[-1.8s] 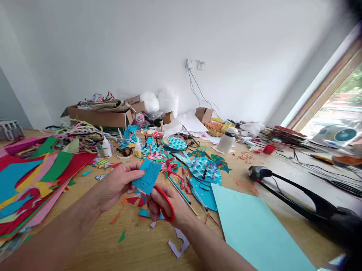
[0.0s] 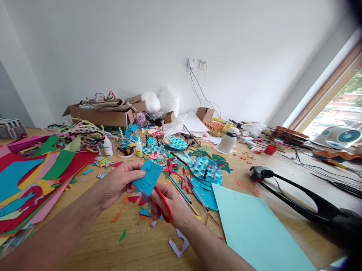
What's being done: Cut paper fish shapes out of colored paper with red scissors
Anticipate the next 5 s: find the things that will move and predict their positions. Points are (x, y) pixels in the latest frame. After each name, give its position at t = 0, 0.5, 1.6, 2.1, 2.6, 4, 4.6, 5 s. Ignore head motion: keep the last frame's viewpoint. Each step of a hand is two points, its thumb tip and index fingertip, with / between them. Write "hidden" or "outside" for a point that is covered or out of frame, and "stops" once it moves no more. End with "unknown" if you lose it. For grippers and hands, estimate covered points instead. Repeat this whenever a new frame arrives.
red-handled scissors: (161, 201) (161, 202) (163, 204) (161, 192) (160, 195) (164, 186) (177, 178) (171, 182)
small blue paper with fish outline: (148, 177) (147, 177) (150, 183) (135, 170) (140, 176) (139, 195) (153, 175) (147, 177)
left hand: (151, 172)/(146, 177) (150, 171)/(148, 175) (154, 179)/(151, 183) (138, 162)/(133, 163) (143, 168)/(142, 169) (149, 189)/(150, 190) unknown
right hand: (145, 188)/(150, 202) (147, 187)/(150, 202) (146, 189)/(150, 202) (153, 180)/(152, 196) (152, 181)/(151, 196) (151, 189)/(156, 187) (163, 175)/(168, 174) (158, 179)/(163, 178)

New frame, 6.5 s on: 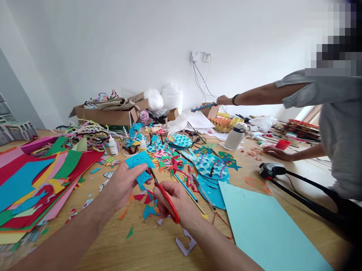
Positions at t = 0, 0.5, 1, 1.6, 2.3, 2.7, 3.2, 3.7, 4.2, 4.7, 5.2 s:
small blue paper with fish outline: (140, 166) (140, 166) (140, 166) (141, 167) (141, 168) (141, 168) (140, 172) (150, 176) (150, 177) (151, 178) (155, 178)
left hand: (151, 164)/(150, 168) (151, 165)/(149, 169) (150, 165)/(149, 167) (150, 166)/(149, 168) (151, 166)/(151, 169) (151, 166)/(150, 169) (145, 164)/(142, 164) (152, 170)/(148, 166) (152, 169)/(151, 170) (151, 171)/(150, 172) (155, 169)/(152, 174)
right hand: (149, 187)/(159, 202) (148, 188)/(158, 201) (148, 188)/(158, 202) (147, 188)/(158, 202) (148, 187)/(157, 201) (149, 188)/(159, 201) (148, 191)/(160, 203) (155, 186)/(159, 201) (159, 186)/(154, 204) (160, 187)/(156, 205) (157, 187)/(154, 203)

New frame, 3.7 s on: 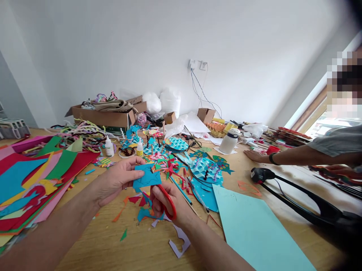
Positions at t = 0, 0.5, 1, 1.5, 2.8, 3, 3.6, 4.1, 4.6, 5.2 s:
left hand: (149, 171)/(145, 167) (149, 170)/(148, 172) (148, 172)/(147, 174) (152, 170)/(149, 175) (154, 170)/(148, 179) (154, 170)/(148, 179) stops

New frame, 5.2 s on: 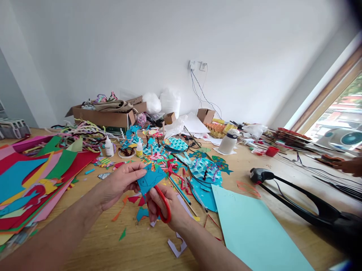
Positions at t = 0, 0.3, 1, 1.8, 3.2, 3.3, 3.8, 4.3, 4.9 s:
red-handled scissors: (161, 202) (169, 185) (169, 182) (169, 181) (162, 198) (159, 201) stops
small blue paper with fish outline: (151, 178) (142, 169) (148, 190) (142, 172) (136, 165) (135, 164) (140, 167) stops
left hand: (150, 170)/(147, 176) (144, 165)/(141, 170) (152, 181)/(155, 176) (149, 165)/(144, 165) (145, 164)/(140, 170) (144, 163)/(140, 168) (149, 167)/(148, 172) stops
right hand: (150, 188)/(148, 203) (161, 175)/(158, 186) (154, 186)/(161, 181) (153, 184)/(161, 180) (148, 185)/(154, 199) (143, 189)/(152, 202) stops

